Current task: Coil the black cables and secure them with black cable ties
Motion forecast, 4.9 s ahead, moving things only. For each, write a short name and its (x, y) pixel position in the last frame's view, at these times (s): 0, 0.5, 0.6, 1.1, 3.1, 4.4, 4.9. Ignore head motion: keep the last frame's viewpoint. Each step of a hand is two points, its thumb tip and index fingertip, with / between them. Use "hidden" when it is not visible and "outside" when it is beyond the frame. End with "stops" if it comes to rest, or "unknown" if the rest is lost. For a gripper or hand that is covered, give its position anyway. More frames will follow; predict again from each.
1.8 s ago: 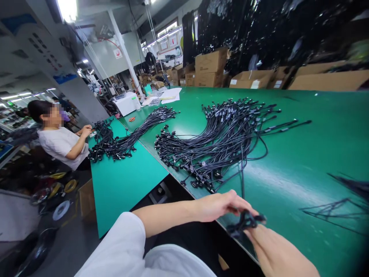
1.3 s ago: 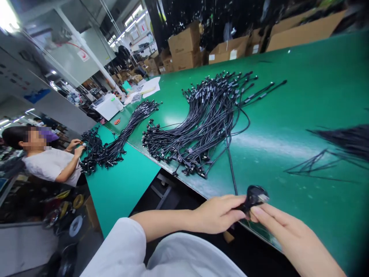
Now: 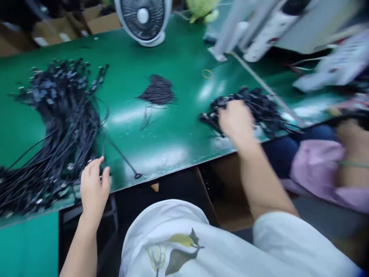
black cable: hidden hidden hidden hidden (72, 163) (106, 150) (121, 169)
left hand: (110, 168)/(106, 157) (120, 163)/(115, 156) (137, 165)/(132, 160) (107, 166)/(108, 159) (57, 229)/(76, 227) (76, 174)/(85, 172) (122, 177)/(128, 178)

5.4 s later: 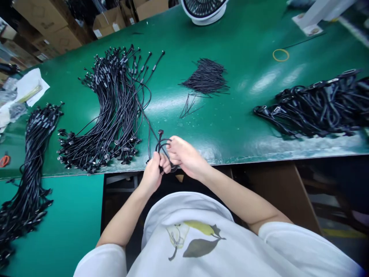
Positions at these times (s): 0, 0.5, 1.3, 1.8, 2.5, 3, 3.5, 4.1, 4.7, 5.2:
black cable: (162, 151) (177, 165) (171, 150) (178, 169) (172, 142) (177, 153) (178, 157) (162, 155) (169, 144) (175, 150)
left hand: (160, 152)/(165, 168) (175, 164)/(174, 177) (174, 152)/(173, 162) (189, 161)/(187, 171) (175, 140)/(175, 140) (179, 153)/(177, 160) (175, 159)/(179, 149) (161, 153)/(168, 151) (174, 161)/(180, 164) (177, 159)/(181, 149)
right hand: (166, 141)/(169, 147) (171, 145)/(173, 139) (173, 141)/(167, 139) (184, 163)/(188, 161) (202, 122)/(201, 121) (178, 158)/(177, 157) (179, 160)/(180, 161) (164, 141)/(167, 151) (175, 148)/(176, 154) (175, 150)/(185, 157)

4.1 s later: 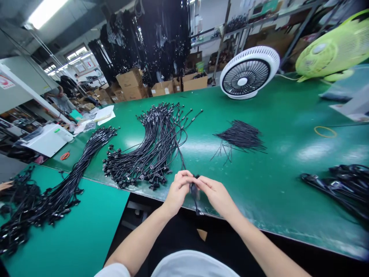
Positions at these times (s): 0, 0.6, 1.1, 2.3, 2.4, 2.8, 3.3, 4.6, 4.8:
black cable: (194, 191) (203, 182) (209, 190) (227, 190) (226, 186) (225, 183) (219, 182) (221, 183) (227, 187)
black cable tie: hidden hidden hidden (227, 191) (226, 187) (224, 184) (218, 183) hidden hidden
left hand: (194, 188)/(202, 189) (209, 199)/(212, 207) (210, 200)/(213, 192) (226, 208)/(218, 207) (221, 202)/(214, 201) (216, 195)/(209, 198) (214, 189)/(207, 188) (216, 194)/(212, 198) (224, 197)/(219, 195)
right hand: (198, 178)/(199, 189) (208, 188)/(208, 195) (210, 189)/(219, 201) (234, 172)/(234, 182) (236, 172)/(236, 180) (239, 161)/(238, 173) (240, 163)/(233, 174) (220, 180)/(215, 177) (225, 179)/(218, 180)

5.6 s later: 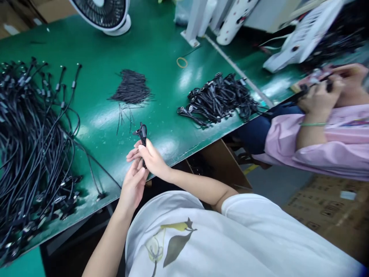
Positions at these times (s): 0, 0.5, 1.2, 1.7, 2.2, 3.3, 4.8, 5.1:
black cable: (143, 144) (219, 83) hidden hidden hidden hidden hidden hidden
black cable: (82, 148) (82, 148) (73, 146) (73, 146) (77, 145) (81, 142) stops
coiled black cable: hidden hidden hidden hidden (212, 85) (123, 189) (133, 183) (134, 183)
left hand: (146, 164)/(145, 150) (121, 172)/(109, 160) (101, 181)/(94, 173) (98, 189)/(95, 175) (100, 187)/(94, 173) (113, 202)/(119, 183) (123, 189)/(121, 185) (128, 196)/(118, 189)
right hand: (137, 145)/(135, 147) (216, 86)/(219, 81) (221, 93)/(224, 83) (205, 90)/(212, 69) (209, 87)/(207, 75) (134, 182)/(123, 179) (126, 192)/(121, 174) (125, 192)/(114, 179)

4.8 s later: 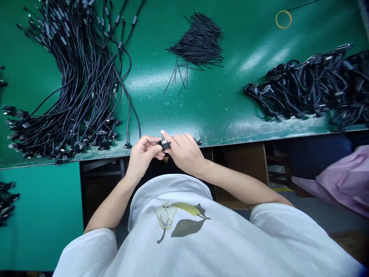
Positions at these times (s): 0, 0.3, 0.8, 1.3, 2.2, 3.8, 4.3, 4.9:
black cable: hidden hidden hidden hidden (111, 128) outside (139, 90) (154, 129)
left hand: (162, 144)/(158, 142) (167, 152)/(156, 144) (160, 145)/(155, 141) (164, 143)/(162, 136) (116, 133)/(117, 123) outside/(14, 134) (101, 130)/(106, 128) (143, 146)/(154, 140)
right hand: (162, 150)/(161, 132) (161, 150)/(154, 134) (172, 148)/(170, 136) (176, 146)/(174, 144) (135, 111)/(118, 102) unknown

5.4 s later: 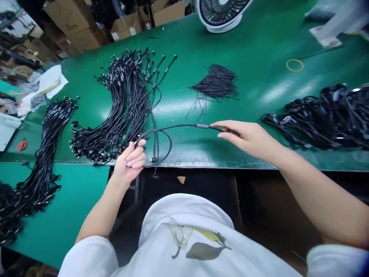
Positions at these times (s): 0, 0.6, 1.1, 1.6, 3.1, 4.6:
black cable: (161, 129) (165, 139) (173, 151) (176, 150) (177, 134) (183, 138)
left hand: (136, 140)/(143, 142) (137, 149)/(143, 153) (170, 150)/(174, 157) unknown
right hand: (218, 134)/(210, 129) (242, 122)/(236, 118) (174, 151)/(177, 154) (182, 136)/(178, 142) (178, 155)/(177, 134) (236, 110)/(235, 106)

